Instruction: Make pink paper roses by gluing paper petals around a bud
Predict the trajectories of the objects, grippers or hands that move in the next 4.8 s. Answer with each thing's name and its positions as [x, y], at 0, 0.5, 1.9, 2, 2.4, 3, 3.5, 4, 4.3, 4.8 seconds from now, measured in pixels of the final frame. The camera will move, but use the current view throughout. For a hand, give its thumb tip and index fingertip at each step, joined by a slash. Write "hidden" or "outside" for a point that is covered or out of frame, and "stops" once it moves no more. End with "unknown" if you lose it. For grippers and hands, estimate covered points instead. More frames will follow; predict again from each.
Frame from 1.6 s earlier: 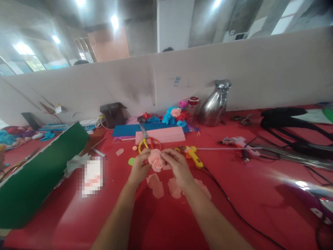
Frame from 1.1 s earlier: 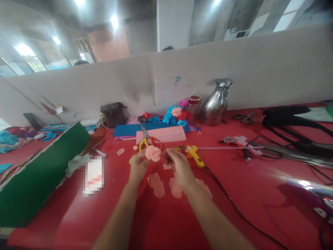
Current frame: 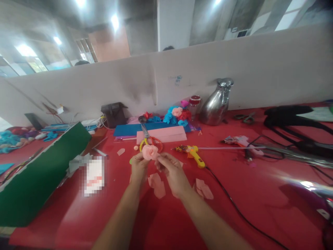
pink paper rose: [150, 152] [150, 154] [151, 151] [150, 152] [145, 146] [150, 145] [154, 150] [151, 151] [145, 146] [132, 141]
left hand: [154, 154]/[155, 156] [156, 156]/[155, 158] [153, 155]/[152, 152] [153, 155]/[153, 151] [153, 151]/[151, 151] [154, 152]/[156, 150] [153, 155]/[155, 156] [148, 153]/[151, 155] [146, 151]/[147, 147] [137, 146]/[138, 146]
right hand: [159, 157]/[157, 159] [158, 159]/[158, 158] [156, 159]/[157, 161] [157, 159]/[157, 162] [157, 159]/[157, 157] [157, 160]/[154, 160] [158, 159]/[156, 157] [158, 172]/[153, 170] [170, 162]/[166, 163] [159, 182]/[156, 186]

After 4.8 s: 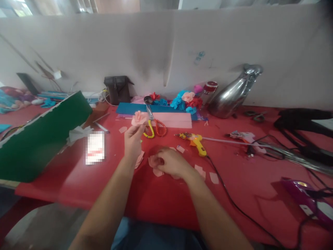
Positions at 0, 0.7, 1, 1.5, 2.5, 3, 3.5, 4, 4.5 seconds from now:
pink paper rose: [139, 119] [147, 121] [153, 125] [155, 126] [150, 125] [151, 126] [154, 128] [155, 128] [155, 130]
pink paper petal: hidden hidden [156, 161] [161, 143] [161, 135] [162, 138] [163, 142] [164, 142] [164, 146]
pink paper petal: hidden hidden hidden hidden hidden hidden hidden [166, 139] [175, 137]
pink paper petal: hidden hidden hidden hidden [162, 152] [155, 163] stops
left hand: [144, 125]/[145, 126] [149, 128]/[149, 130] [154, 131]/[153, 135] [157, 132]/[154, 135] [160, 133]/[157, 135] [161, 136]/[157, 140] [164, 139]/[163, 139] [164, 140]/[164, 136] [162, 146]/[163, 141]
right hand: [161, 163]/[158, 166] [161, 158]/[159, 161] [163, 156]/[158, 159] [165, 144]/[166, 145] [165, 147]/[163, 147] [157, 158]/[155, 158] [166, 140]/[166, 140] [170, 138]/[167, 141] [180, 134]/[179, 136]

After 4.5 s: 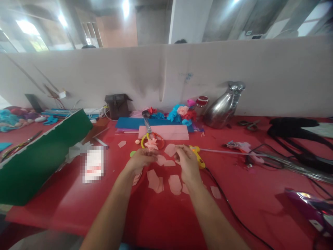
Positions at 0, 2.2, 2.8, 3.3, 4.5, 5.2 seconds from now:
yellow hot glue gun: [196, 153] [195, 148] [180, 156] [175, 158] [177, 157] [180, 155]
pink paper petal: [171, 150] [161, 205] stops
left hand: [159, 160]/[160, 154] [159, 158]/[156, 158] [158, 158]/[155, 159] stops
right hand: [176, 147]/[175, 150] [191, 153]/[189, 150] [178, 160]/[175, 155] [173, 163]/[173, 159] [176, 161]/[176, 158] [177, 159]/[178, 158]

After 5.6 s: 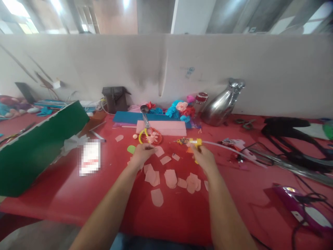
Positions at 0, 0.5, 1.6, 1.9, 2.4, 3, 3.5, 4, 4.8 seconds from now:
pink paper petal: [159, 151] [163, 149] [173, 137] [169, 135] [165, 137] [165, 137] [165, 136] [163, 137] hidden
left hand: [158, 149]/[156, 150] [160, 147]/[160, 149] [155, 142]/[157, 141] [158, 143]/[158, 139] [158, 142]/[158, 143] [157, 142]/[157, 141] [158, 142]/[157, 140] [158, 144]/[158, 143] [155, 146]/[158, 147]
right hand: [191, 145]/[192, 152] [165, 147]/[161, 142] [178, 137]/[179, 138] [174, 135]/[174, 136] [169, 137]/[166, 137] [170, 137]/[165, 136] [169, 136]/[164, 134] [167, 137]/[162, 134] [162, 144]/[161, 141]

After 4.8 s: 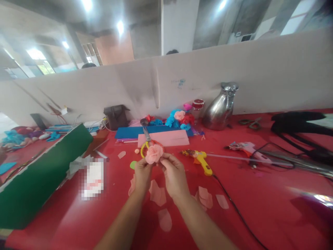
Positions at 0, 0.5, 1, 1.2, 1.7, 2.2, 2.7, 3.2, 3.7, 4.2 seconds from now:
pink paper rose: [154, 153] [155, 155] [156, 155] [155, 154] [149, 149] [154, 151] [159, 152] [153, 156] [153, 156] [156, 157]
left hand: [155, 161]/[158, 161] [156, 161]/[158, 158] [157, 163]/[160, 159] [156, 162]/[160, 158] [154, 156]/[155, 155] [160, 160]/[160, 159] [161, 163]/[163, 163] [157, 161]/[159, 161] [160, 162]/[160, 163] [163, 164]/[161, 166]
right hand: [161, 158]/[159, 156] [158, 158]/[159, 154] [158, 160]/[157, 161] [157, 160]/[156, 161] [164, 161]/[161, 160] [162, 159]/[159, 157] [163, 160]/[163, 160] [162, 163]/[159, 163] [160, 161]/[162, 157] [160, 160]/[162, 157]

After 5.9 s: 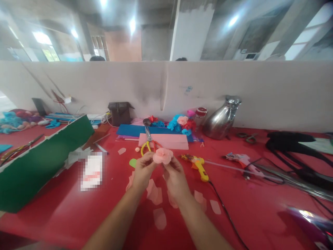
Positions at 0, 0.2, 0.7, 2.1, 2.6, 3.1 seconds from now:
pink paper rose: [162, 156] [161, 155] [161, 158] [162, 166] [160, 162] [162, 166]
left hand: [160, 161]/[160, 158] [160, 160]/[158, 164] [161, 161]/[161, 158] [161, 167]/[163, 167] [160, 167]/[161, 163] [161, 170]/[162, 166]
right hand: [163, 159]/[163, 153] [162, 158]/[162, 154] [161, 161]/[163, 155] [173, 156]/[169, 162] stops

